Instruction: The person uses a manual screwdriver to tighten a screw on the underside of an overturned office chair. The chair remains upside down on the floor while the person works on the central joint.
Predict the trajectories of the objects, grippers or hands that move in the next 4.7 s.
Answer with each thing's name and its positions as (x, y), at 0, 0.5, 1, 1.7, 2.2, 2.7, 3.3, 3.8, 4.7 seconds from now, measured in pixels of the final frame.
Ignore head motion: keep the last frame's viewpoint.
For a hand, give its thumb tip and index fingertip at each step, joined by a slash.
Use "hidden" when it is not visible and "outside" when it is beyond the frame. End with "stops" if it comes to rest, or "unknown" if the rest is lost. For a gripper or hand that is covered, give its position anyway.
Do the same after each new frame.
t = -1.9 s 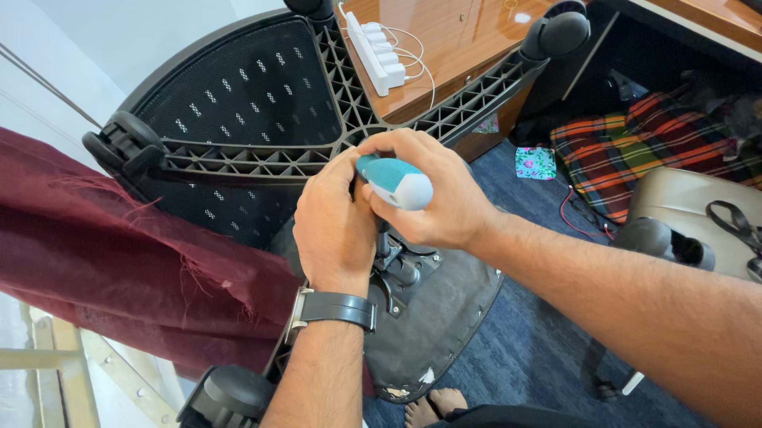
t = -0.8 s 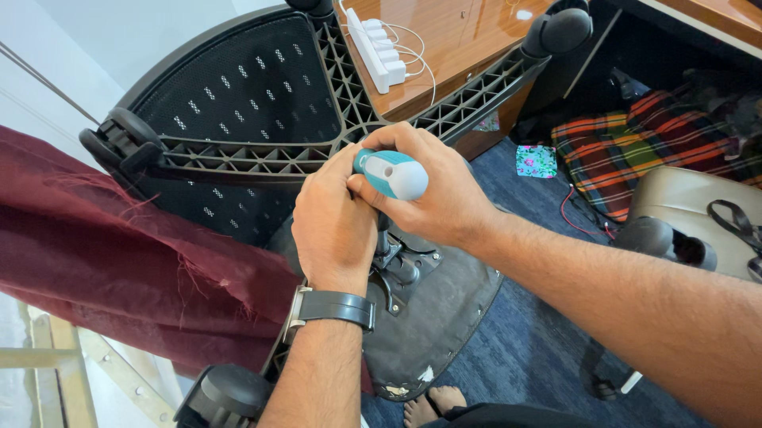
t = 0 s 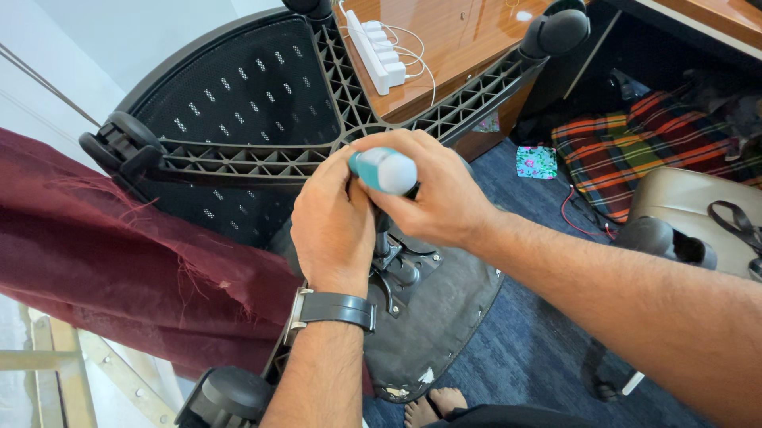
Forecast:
right hand: (365, 184)/(356, 145) (361, 187)/(374, 149) (364, 189)/(370, 141) (375, 193)/(359, 145) (361, 191)/(368, 143) (366, 193)/(360, 147) (365, 192)/(360, 150) (365, 184)/(363, 141) (363, 189)/(368, 145)

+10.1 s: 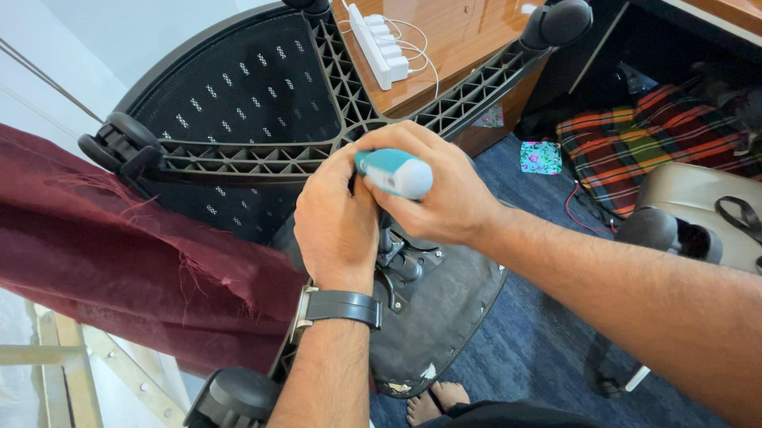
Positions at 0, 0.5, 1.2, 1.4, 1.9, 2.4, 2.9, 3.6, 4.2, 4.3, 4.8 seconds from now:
teal and white screwdriver: (385, 169) (458, 73) (399, 116) (392, 116) (403, 111) (410, 114) (413, 110) (486, 52) (407, 147) (394, 144) (447, 146)
left hand: (365, 172)/(368, 147) (395, 162)/(344, 134) (394, 165)/(372, 132) (386, 152)/(384, 127) (387, 148)/(380, 127) (398, 148)/(384, 127) (396, 144)/(390, 128) (429, 183)/(377, 118) (413, 177)/(395, 144) (418, 175)/(400, 147) (422, 182)/(415, 154)
right hand: (371, 184)/(366, 149) (412, 102)/(422, 89) (384, 144)/(401, 118) (374, 167)/(375, 117) (385, 145)/(392, 115) (399, 151)/(390, 115) (395, 145)/(401, 110) (453, 108)/(446, 83) (418, 195)/(408, 137) (405, 187)/(397, 137) (416, 192)/(422, 144)

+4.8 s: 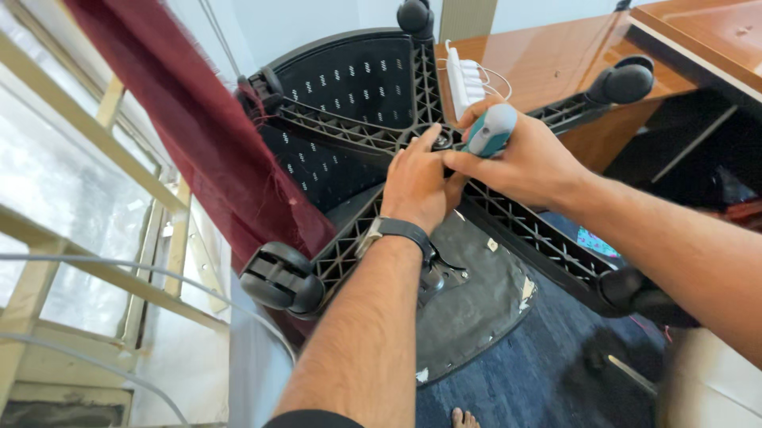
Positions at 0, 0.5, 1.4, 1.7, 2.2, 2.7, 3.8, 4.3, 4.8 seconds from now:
teal and white screwdriver: (485, 138) (461, 137) (518, 44) (456, 88) (434, 138) (434, 144) (444, 136) (442, 137) (432, 143)
left hand: (461, 177)/(461, 156) (462, 168)/(457, 136) (471, 114)/(464, 96) (434, 157)/(433, 146) (430, 172)/(423, 173) (424, 182)/(416, 171) (425, 178)/(420, 172) (418, 176)/(414, 174) (414, 179)/(417, 173)
right hand: (452, 165)/(467, 136) (448, 163)/(467, 129) (487, 77)/(507, 45) (436, 120)/(441, 87) (417, 170)/(419, 139) (423, 176)/(426, 152) (422, 172)/(430, 159) (422, 173)/(431, 152) (421, 178)/(418, 147)

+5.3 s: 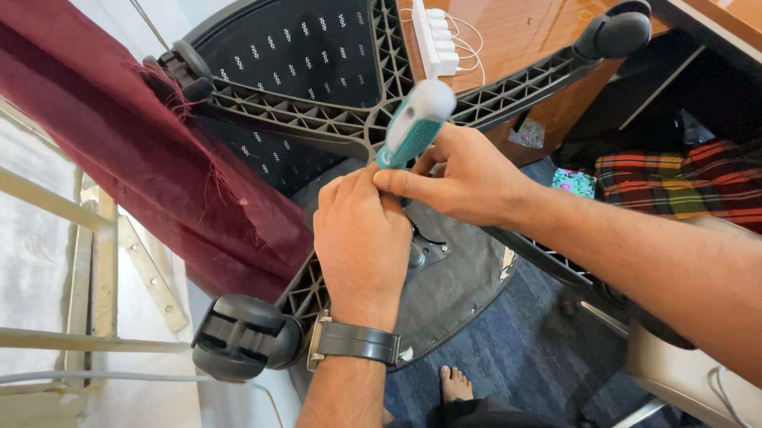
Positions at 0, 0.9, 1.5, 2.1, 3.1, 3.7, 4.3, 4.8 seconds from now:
right hand: (387, 185)/(390, 167) (389, 179)/(384, 153) (389, 178)/(384, 145) (393, 182)/(384, 139) (394, 185)/(383, 151) (391, 181)/(390, 142) (396, 178)/(394, 153) (391, 182)/(389, 146)

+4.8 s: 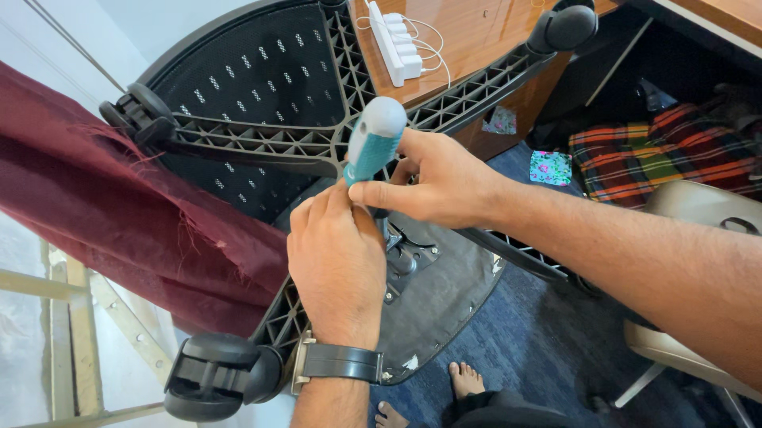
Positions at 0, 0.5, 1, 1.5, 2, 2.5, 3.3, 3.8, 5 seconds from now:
teal and white screwdriver: (370, 149) (366, 140) (369, 150) (371, 157) (390, 127) (405, 113) (382, 112) (478, 25) (367, 132)
left hand: (358, 200)/(355, 185) (356, 198)/(351, 183) (366, 196)/(360, 185) (363, 195)/(358, 190) (364, 196)/(357, 185) (371, 188)/(367, 196) (367, 183)/(366, 184) (389, 176)/(345, 176) (357, 178)/(359, 156)
right hand: (360, 198)/(355, 161) (364, 196)/(351, 157) (359, 196)/(340, 162) (358, 200)/(351, 176) (363, 181)/(364, 169) (378, 161)/(378, 146) (373, 165)/(362, 124) (426, 72)/(442, 42) (350, 177)/(346, 137)

